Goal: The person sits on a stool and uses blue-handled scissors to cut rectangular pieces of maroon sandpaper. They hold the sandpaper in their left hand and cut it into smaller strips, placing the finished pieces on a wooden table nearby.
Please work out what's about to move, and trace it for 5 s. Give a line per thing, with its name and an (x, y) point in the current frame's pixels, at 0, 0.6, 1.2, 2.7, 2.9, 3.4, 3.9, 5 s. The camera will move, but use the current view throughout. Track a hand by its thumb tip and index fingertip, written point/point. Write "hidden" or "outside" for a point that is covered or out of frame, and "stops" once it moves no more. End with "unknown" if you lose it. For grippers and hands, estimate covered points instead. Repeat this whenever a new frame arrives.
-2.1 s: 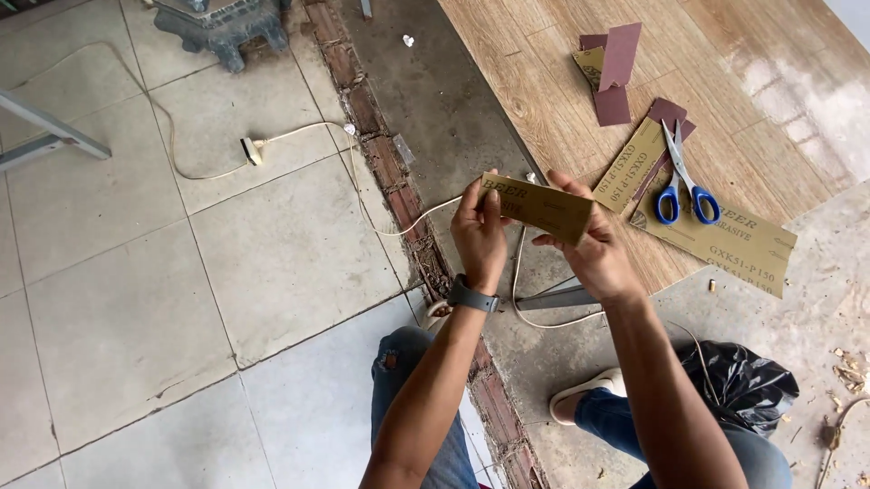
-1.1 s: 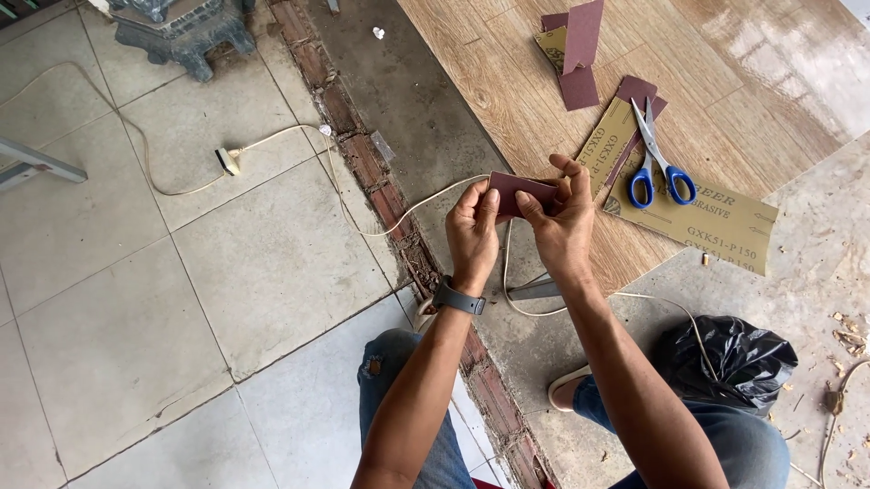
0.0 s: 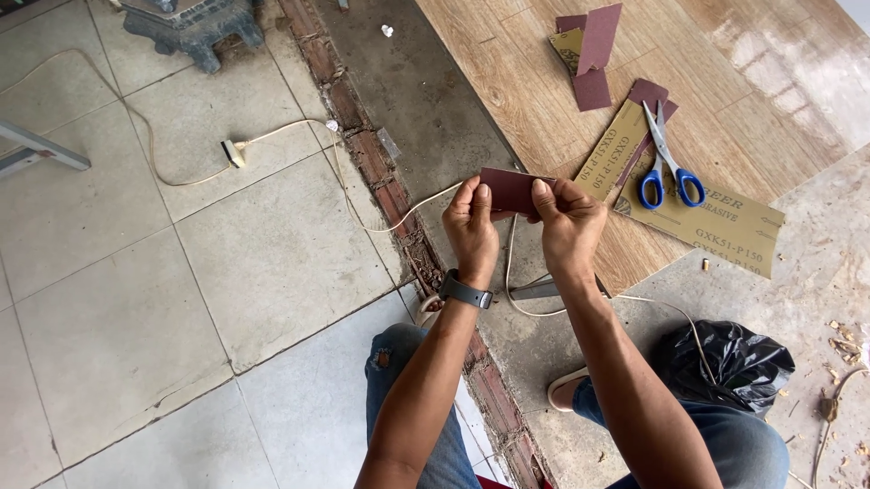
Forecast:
blue-handled scissors: (665, 160) (665, 160) (665, 160) (706, 179) (633, 211) (546, 244) (524, 231) (508, 226)
folded maroon sandpaper piece: (514, 193) (505, 189) (528, 179) (496, 176) (515, 180) (489, 172) (482, 170) (481, 168)
left hand: (477, 188)/(483, 178) (470, 184)/(475, 173) (526, 196)/(526, 186) (503, 188)/(509, 183) (519, 191)/(521, 193) (495, 184)/(497, 183) (493, 183)/(494, 181) (487, 183)/(489, 191)
right hand: (534, 180)/(530, 196) (531, 187)/(522, 201) (551, 188)/(554, 199) (694, 233)/(688, 186) (631, 245)/(618, 200) (524, 265)/(528, 233) (514, 247)/(507, 223) (499, 237)/(490, 226)

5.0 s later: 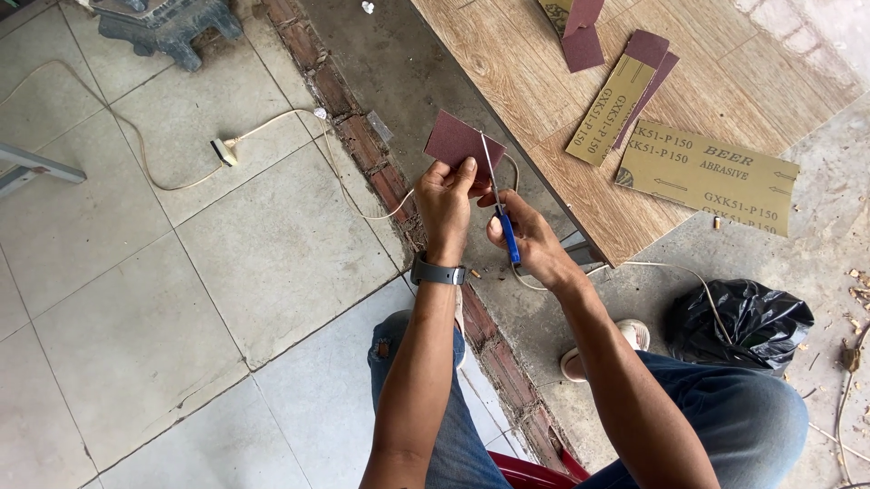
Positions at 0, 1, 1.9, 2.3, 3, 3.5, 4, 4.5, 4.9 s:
blue-handled scissors: (498, 204) (497, 211) (503, 203) (491, 211) (525, 178) (499, 207) (490, 204) stops
folded maroon sandpaper piece: (465, 145) (464, 147) (472, 154) (450, 181) (468, 171) (456, 136) (463, 138) stops
left hand: (473, 160)/(476, 169) (469, 163)/(472, 165) (474, 159)/(460, 154) (464, 160)/(457, 152) (476, 157)/(471, 151) (463, 152)/(466, 162) (468, 155)/(471, 168) stops
right hand: (487, 217)/(479, 206) (474, 233)/(480, 214) (477, 233)/(501, 208) (480, 242)/(509, 203) (473, 202)/(498, 171) (477, 220)/(477, 199) (465, 211)/(461, 194) (460, 221)/(466, 208) (459, 224)/(463, 207)

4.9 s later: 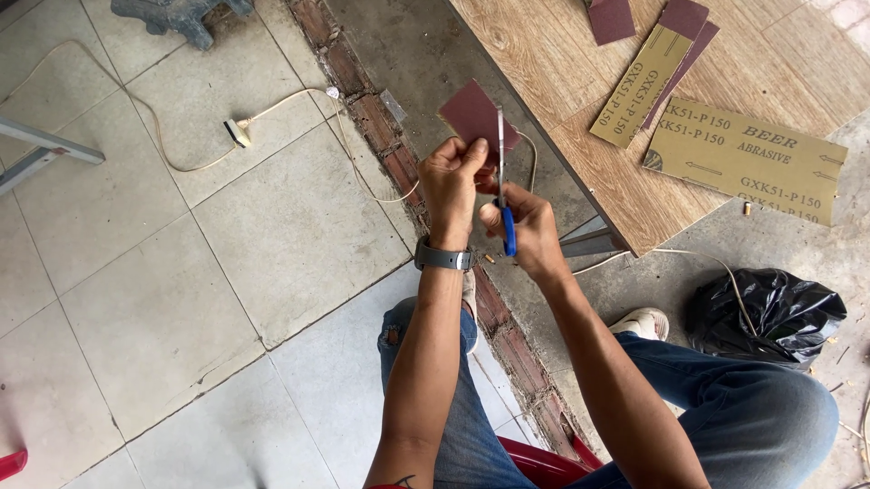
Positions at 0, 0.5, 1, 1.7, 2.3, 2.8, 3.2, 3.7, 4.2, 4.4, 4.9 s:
blue-handled scissors: (502, 189) (507, 188) (507, 184) (516, 194) (525, 191) (524, 189) (526, 184) (527, 183) (525, 188) (533, 223) (624, 260)
folded maroon sandpaper piece: (478, 121) (487, 123) (484, 127) (478, 114) (524, 118) (532, 121) (536, 122) (541, 126) (537, 128) (492, 111) (463, 114)
left hand: (482, 141)/(484, 152) (492, 143)/(492, 154) (489, 145)/(489, 157) (481, 136)/(485, 141) (504, 147)/(498, 118) (505, 146)/(506, 133) (513, 148)/(509, 146) (509, 152)/(496, 130) (505, 148)/(494, 130) (473, 133)/(466, 117) (446, 150)/(451, 145)
right hand: (473, 209)/(477, 192) (475, 201)/(480, 200) (477, 194)/(478, 175) (500, 203)/(487, 189) (511, 199)/(500, 208) (509, 195)/(505, 207) (549, 193)/(491, 197) (527, 199)/(511, 211) (525, 206)/(501, 207) (552, 245)/(489, 221) (661, 299)/(580, 278)

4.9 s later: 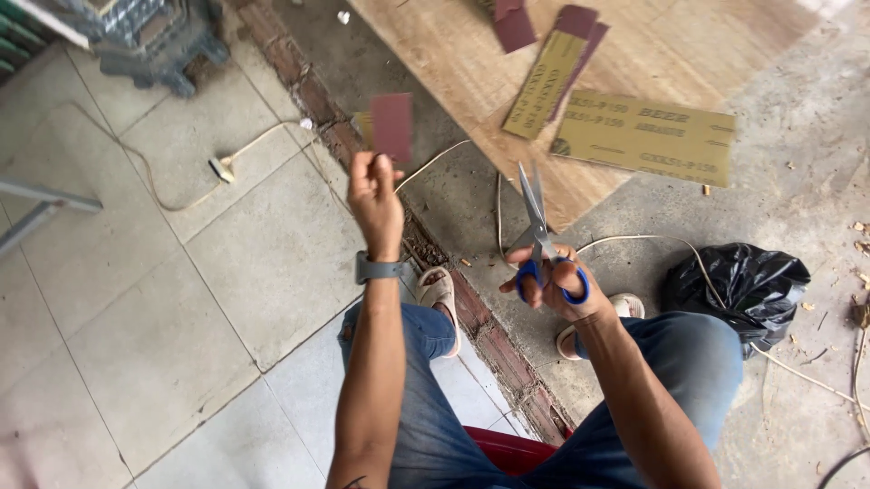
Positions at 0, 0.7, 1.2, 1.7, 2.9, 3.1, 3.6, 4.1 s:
blue-handled scissors: (541, 238) (679, 203) (676, 198) (631, 234) (558, 292) (551, 270) (587, 260) (586, 264)
folded maroon sandpaper piece: (390, 126) (500, 60) (500, 75) stops
maroon sandpaper strip with tan backing: (544, 84) (544, 84) (550, 80) (531, 247) (494, 281) (497, 296) (518, 286) (519, 286)
left hand: (379, 158)/(384, 153) (482, 83)/(458, 69) (541, 122)/(516, 106) (497, 286)/(508, 268) (481, 284)/(477, 269) (478, 295)/(480, 282) (508, 292)/(501, 277) (499, 286)/(497, 278)
right hand: (571, 267)/(510, 259) (701, 230)/(628, 218) (690, 227)/(633, 213) (615, 273)/(576, 219) (518, 307)/(528, 262) (520, 292)/(522, 265) (536, 279)/(554, 255) (533, 283)/(552, 258)

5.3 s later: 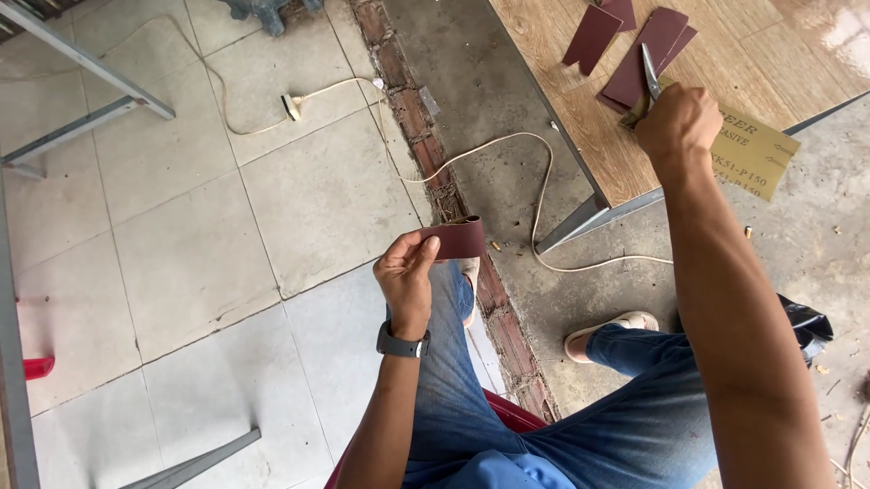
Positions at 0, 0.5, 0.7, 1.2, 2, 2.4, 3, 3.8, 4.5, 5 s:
blue-handled scissors: (654, 90) (669, 105) (669, 105) (669, 105) (675, 97) (651, 168) (534, 273) (531, 257) stops
maroon sandpaper strip with tan backing: (453, 240) (507, 237) (516, 232) (507, 213) (445, 210) (476, 197) (482, 185) (486, 178) (487, 182) (492, 168)
left hand: (435, 240)/(433, 233) (488, 229)/(486, 220) (496, 223)/(494, 214) (492, 222)/(490, 206) (445, 220)/(453, 217) (478, 210)/(480, 206) (484, 200)/(489, 201) (477, 196)/(482, 201) (484, 198)/(490, 206) (479, 190)/(484, 179)
right hand: (638, 113)/(660, 123) (524, 235)/(527, 240) (535, 227)/(537, 237) (520, 223)/(527, 229) (653, 136)/(662, 116) (654, 208)/(608, 167) (515, 299)/(498, 258) (494, 262)/(487, 240) (482, 265)/(485, 248) (510, 272)/(496, 239)

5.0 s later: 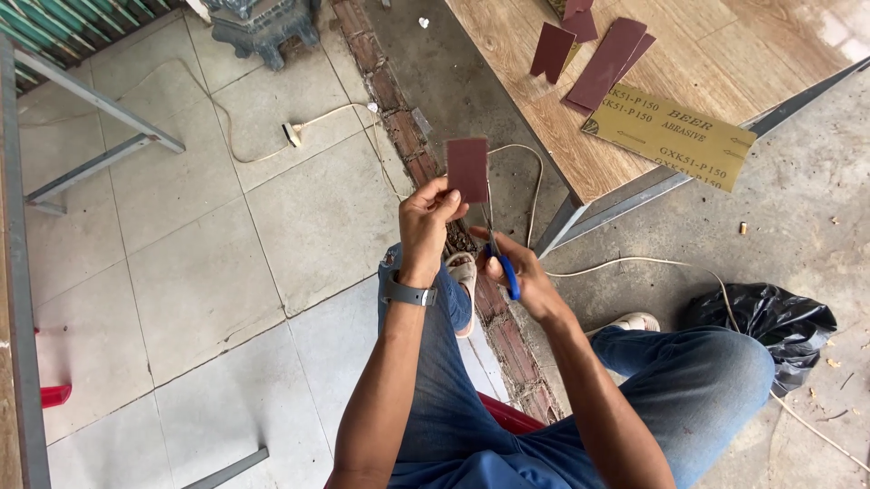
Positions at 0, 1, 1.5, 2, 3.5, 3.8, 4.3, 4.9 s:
blue-handled scissors: (493, 244) (494, 234) (496, 237) (495, 232) (510, 239) (503, 244) (504, 233) (528, 210)
maroon sandpaper strip with tan backing: (466, 170) (497, 171) (504, 171) (509, 174) (515, 192) (485, 164) (486, 174) (506, 168)
left hand: (455, 191)/(459, 180) (473, 187)/(474, 170) (477, 194)/(479, 206) (480, 192)/(480, 211) (489, 210)/(487, 209) (482, 192)/(475, 195) (494, 205)/(490, 210) (504, 196)/(500, 199)
right hand: (485, 264)/(476, 237) (481, 257)/(475, 239) (478, 260)/(481, 232) (480, 250)/(477, 234) (492, 259)/(485, 241) (492, 268)/(476, 244) (485, 248)/(480, 234) (527, 229)/(494, 215)

